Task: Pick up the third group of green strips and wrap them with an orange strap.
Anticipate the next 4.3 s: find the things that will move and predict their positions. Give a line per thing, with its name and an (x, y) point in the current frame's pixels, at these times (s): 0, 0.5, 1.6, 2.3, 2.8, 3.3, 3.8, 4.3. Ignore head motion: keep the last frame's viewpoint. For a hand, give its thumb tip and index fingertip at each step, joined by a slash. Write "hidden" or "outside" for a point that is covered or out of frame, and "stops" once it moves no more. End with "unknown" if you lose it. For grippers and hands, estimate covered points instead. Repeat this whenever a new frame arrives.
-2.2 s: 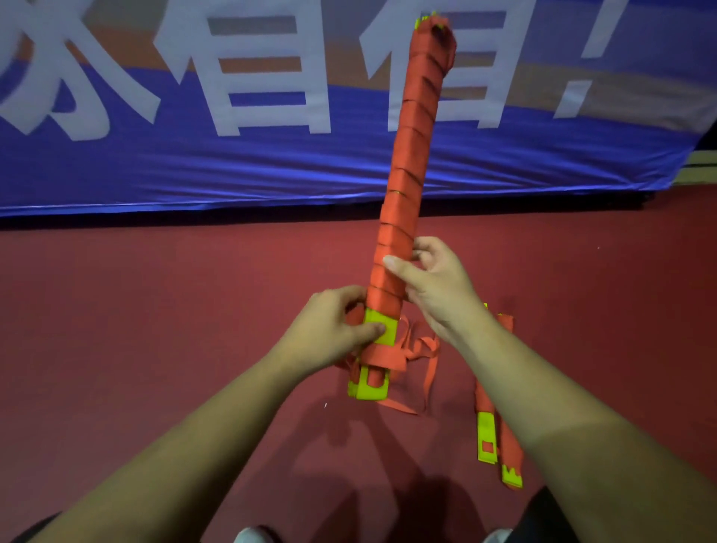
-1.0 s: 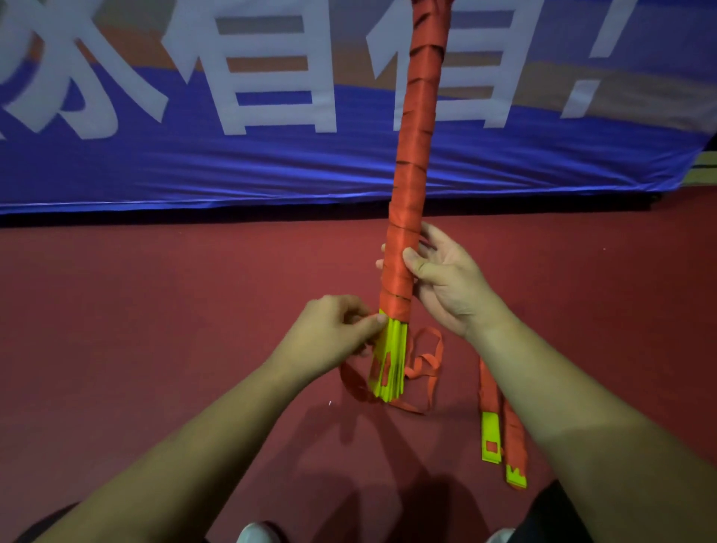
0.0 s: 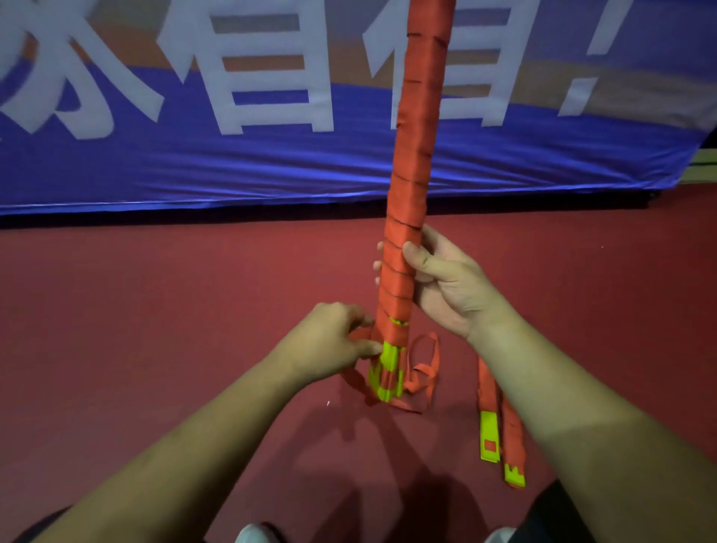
thick bundle of green strips wrapped in orange: (408, 196) (406, 199) (416, 203) (415, 197) (405, 201) (412, 204) (434, 204) (414, 205)
orange strap: (422, 374) (415, 378) (417, 390) (422, 387) (428, 384) (370, 394) (408, 403) (424, 394)
left hand: (381, 343)/(374, 335) (398, 335)/(377, 332) (406, 339)/(369, 343) (378, 345)/(373, 344) (417, 360)/(389, 341) (401, 363)/(402, 338) (403, 362)/(381, 344) (385, 372)/(398, 348)
right hand: (400, 250)/(392, 227) (384, 252)/(405, 232) (400, 250)/(415, 228) (401, 258)/(403, 240) (391, 249)/(406, 235) (415, 239)/(397, 231) (411, 248)/(429, 237) (422, 239)/(380, 235)

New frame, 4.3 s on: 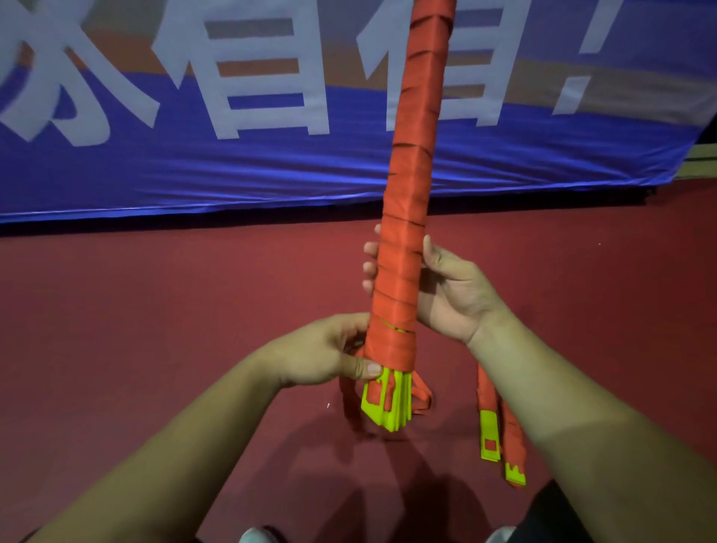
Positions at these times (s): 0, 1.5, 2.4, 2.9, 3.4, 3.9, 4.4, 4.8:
thick bundle of green strips wrapped in orange: (406, 207) (393, 202) (403, 189) (406, 196) (424, 182) (408, 185) (418, 190) (422, 180)
orange strap: (419, 394) (344, 424) (370, 425) (366, 429) (381, 409) (382, 407) (375, 424) (380, 424)
left hand: (380, 373)/(393, 350) (378, 383)/(353, 368) (387, 350)/(375, 339) (381, 365)/(388, 344) (405, 370)/(372, 334) (387, 358)/(401, 325) (386, 364)/(383, 345) (419, 360)/(384, 343)
right hand: (414, 241)/(373, 238) (399, 259)/(379, 241) (400, 246)/(410, 223) (406, 259)/(371, 248) (399, 251)/(398, 235) (423, 231)/(416, 216) (414, 249)/(393, 239) (400, 249)/(402, 226)

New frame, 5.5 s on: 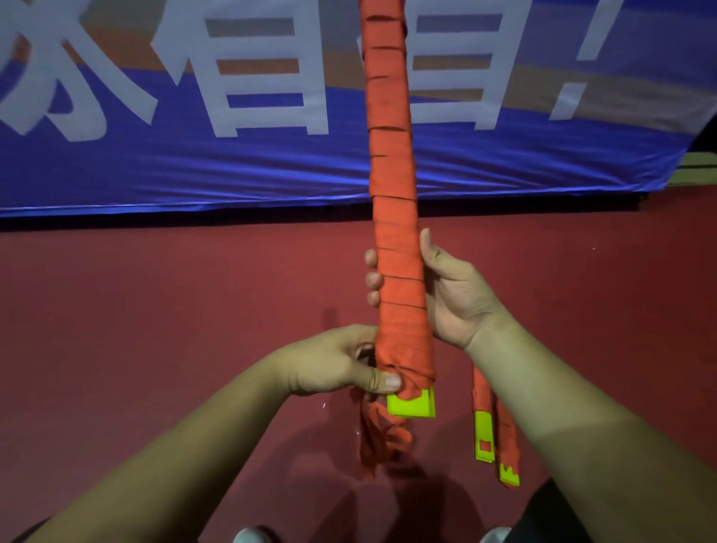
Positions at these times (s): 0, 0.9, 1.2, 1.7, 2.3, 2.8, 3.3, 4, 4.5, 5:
thick bundle of green strips wrapped in orange: (395, 207) (404, 193) (404, 192) (402, 192) (411, 202) (407, 194) (416, 198) (403, 204) (401, 219) (398, 210)
orange strap: (379, 431) (361, 426) (361, 424) (347, 438) (341, 433) (306, 406) (335, 455) (339, 431) (331, 429) (301, 425)
left hand: (403, 384)/(409, 373) (392, 371)/(398, 342) (388, 366)/(398, 338) (407, 365)/(398, 334) (386, 393)/(388, 378) (358, 329)/(344, 342) (410, 345)/(371, 329) (396, 357)/(371, 340) (364, 362)/(385, 338) (349, 346)/(331, 359)
right hand: (413, 233)/(365, 247) (416, 238)/(410, 219) (405, 256)/(395, 210) (389, 259)/(409, 218) (414, 255)/(390, 231) (403, 272)/(399, 236) (391, 259)/(416, 247) (385, 261)/(399, 228) (411, 237)/(393, 219) (393, 264)/(378, 242)

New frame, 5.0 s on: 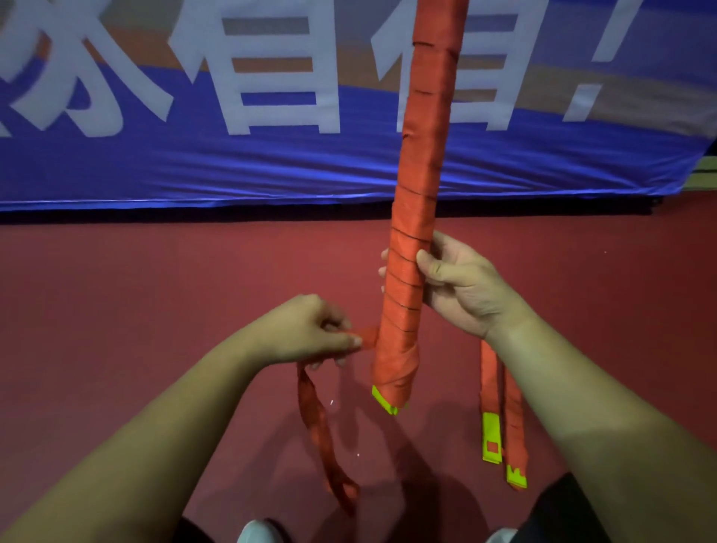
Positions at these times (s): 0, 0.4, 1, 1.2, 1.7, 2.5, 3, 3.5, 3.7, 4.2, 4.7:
thick bundle of green strips wrapped in orange: (414, 207) (402, 202) (369, 223) (382, 223) (396, 207) (396, 232) (432, 215) (403, 216) (406, 218) (428, 248) (414, 263)
orange strap: (315, 416) (306, 413) (332, 415) (326, 422) (316, 407) (336, 421) (301, 407) (338, 374) (346, 380) (335, 392) (356, 357)
left hand: (362, 341)/(344, 353) (378, 338)/(345, 321) (368, 364)/(381, 350) (370, 359)/(370, 358) (387, 339)/(367, 305) (370, 346)/(385, 320) (383, 334)/(355, 311) (370, 334)/(381, 324) (377, 339)/(391, 328) (410, 340)/(386, 315) (389, 320)/(399, 317)
right hand: (409, 260)/(394, 239) (369, 273)/(393, 246) (384, 259)/(351, 259) (389, 259)/(367, 249) (373, 271)/(400, 246) (410, 253)/(383, 235) (396, 263)/(403, 241) (410, 246)/(402, 238) (413, 253)/(393, 226) (417, 243)/(422, 235) (441, 230)/(436, 226)

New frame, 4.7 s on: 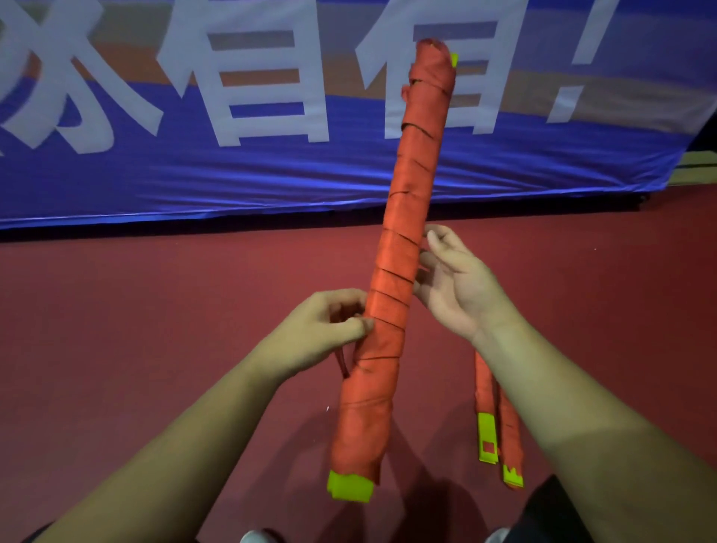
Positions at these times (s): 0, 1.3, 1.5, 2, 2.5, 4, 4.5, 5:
thick bundle of green strips wrapped in orange: (395, 269) (389, 257) (390, 265) (396, 244) (397, 253) (382, 261) (399, 255) (392, 307)
orange strap: (342, 363) (324, 365) (316, 377) (352, 328) (318, 391) (317, 379) (344, 369) (360, 383)
left hand: (373, 325)/(383, 321) (366, 332)/(367, 316) (358, 336)/(377, 316) (367, 337)/(365, 312) (377, 326)/(359, 320) (362, 318)/(371, 312) (371, 316)/(379, 311) (403, 337)/(376, 338)
right hand: (420, 235)/(416, 232) (399, 249)/(413, 246) (410, 244)/(405, 237) (384, 263)/(392, 246) (389, 250)/(416, 257) (402, 236)/(405, 229) (407, 241)/(388, 229) (387, 253)/(403, 249)

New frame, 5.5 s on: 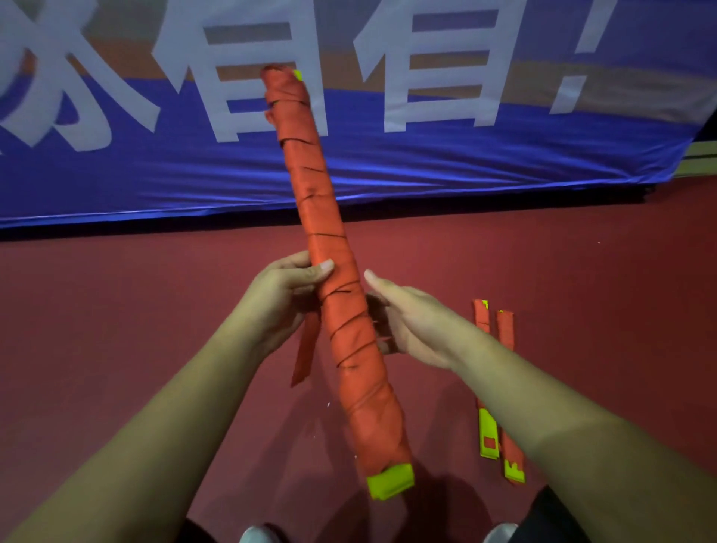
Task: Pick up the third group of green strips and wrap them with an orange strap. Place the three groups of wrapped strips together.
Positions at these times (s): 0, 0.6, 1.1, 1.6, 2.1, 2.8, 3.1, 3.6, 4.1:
thick bundle of green strips wrapped in orange: (338, 280) (339, 280) (319, 285) (325, 247) (334, 248) (337, 286) (389, 307) (449, 350) (472, 379)
orange strap: (305, 349) (289, 351) (285, 346) (287, 313) hidden hidden hidden hidden hidden
orange-wrapped bundle with short green tip: (507, 338) (507, 338) (507, 338) (507, 338) (507, 338) (507, 338) (507, 338) (507, 338) (522, 359)
left hand: (334, 269)/(348, 264) (335, 271)/(326, 294) (327, 267)/(316, 297) (324, 267)/(326, 256) (336, 267)/(331, 280) (342, 279)/(335, 287) (391, 300)/(385, 306) (449, 351)/(450, 351) (476, 384)/(468, 385)
right hand: (360, 275)/(340, 308) (341, 299)/(352, 308) (329, 323)/(322, 292) (346, 299)/(340, 293) (348, 307)/(370, 292) (367, 302)/(373, 295) (454, 288)/(461, 296) (509, 353)/(520, 361) (515, 402)/(524, 404)

